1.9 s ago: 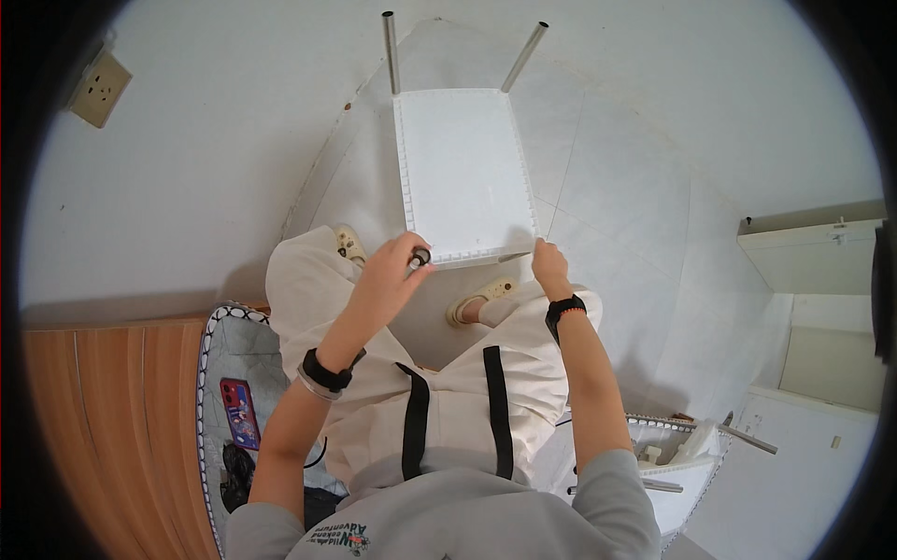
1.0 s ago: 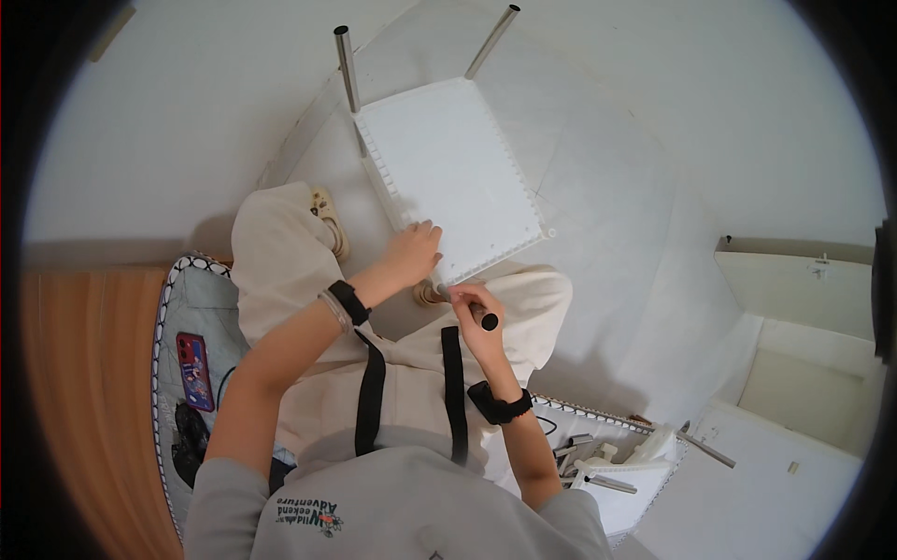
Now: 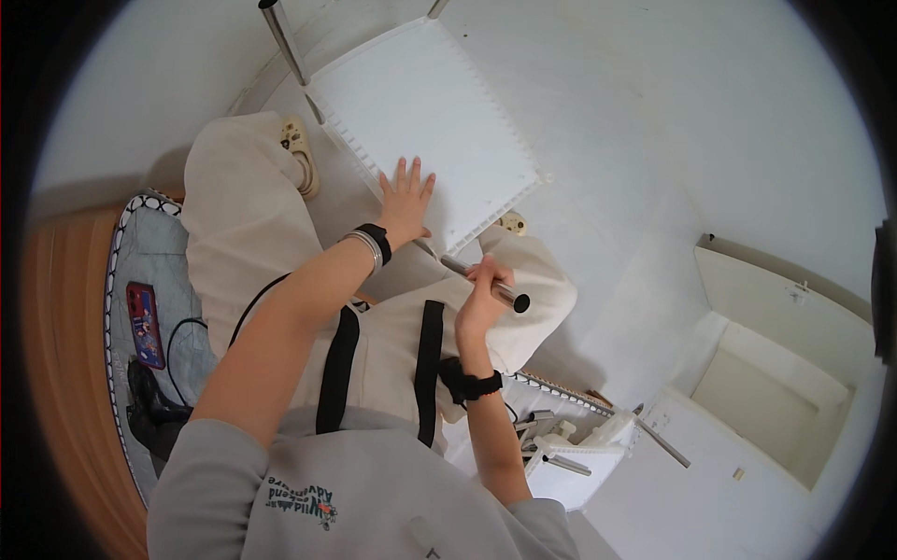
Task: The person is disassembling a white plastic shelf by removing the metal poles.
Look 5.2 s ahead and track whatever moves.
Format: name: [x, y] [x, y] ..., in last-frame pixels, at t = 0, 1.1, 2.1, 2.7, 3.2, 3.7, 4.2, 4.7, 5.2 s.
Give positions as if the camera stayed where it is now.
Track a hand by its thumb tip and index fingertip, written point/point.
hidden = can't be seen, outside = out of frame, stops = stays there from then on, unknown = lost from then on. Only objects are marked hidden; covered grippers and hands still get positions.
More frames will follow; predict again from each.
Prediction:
metal pole with black cap: [485, 283] [487, 282] [499, 273] [494, 272] [494, 272] [494, 274] [501, 288] [507, 304] [512, 310]
right hand: [482, 257]/[476, 275] [495, 257]/[494, 285] [483, 261]/[494, 282] [499, 250]/[494, 272] [498, 247]/[495, 271] [494, 266]/[490, 257] [457, 257]/[454, 267] [452, 268]/[458, 273] [457, 273]/[467, 274]

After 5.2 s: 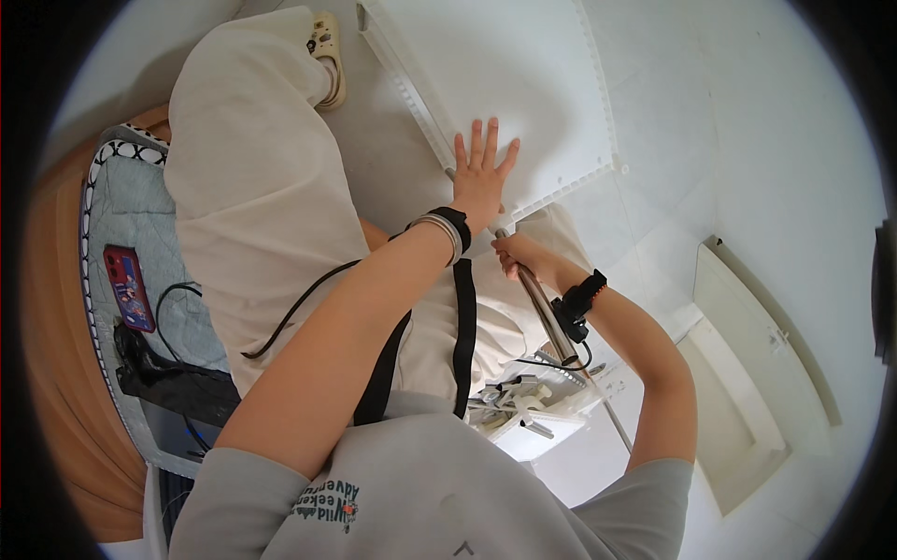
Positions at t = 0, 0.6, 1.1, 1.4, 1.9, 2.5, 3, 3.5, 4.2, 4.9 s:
right hand: [493, 243]/[504, 249] [491, 227]/[493, 239] [491, 232]/[497, 242] [489, 236]/[504, 244] [496, 254]/[506, 260] [500, 240]/[498, 250] [492, 247]/[502, 251] [497, 251]/[504, 248] [494, 250]/[507, 255] [521, 279]/[531, 258]

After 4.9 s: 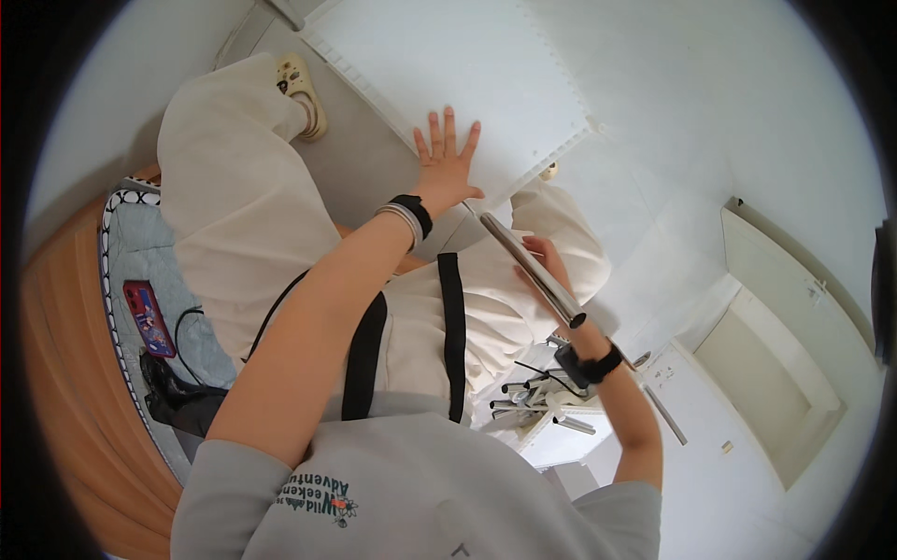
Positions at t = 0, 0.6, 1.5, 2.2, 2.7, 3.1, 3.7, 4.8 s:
white plastic shelf: [451, 76] [456, 74] [464, 72] [462, 78] [465, 79] [466, 75] [471, 75] [472, 68]
metal pole with black cap: [533, 267] [534, 263] [542, 258] [539, 270] [540, 270] [537, 269] [613, 367] [509, 373]
right hand: [515, 262]/[522, 239] [552, 245]/[540, 265] [535, 239]/[536, 266] [542, 260]/[536, 283] [541, 261]/[538, 285] [544, 265]/[543, 287] [643, 375]/[626, 390] [501, 371]/[525, 374]

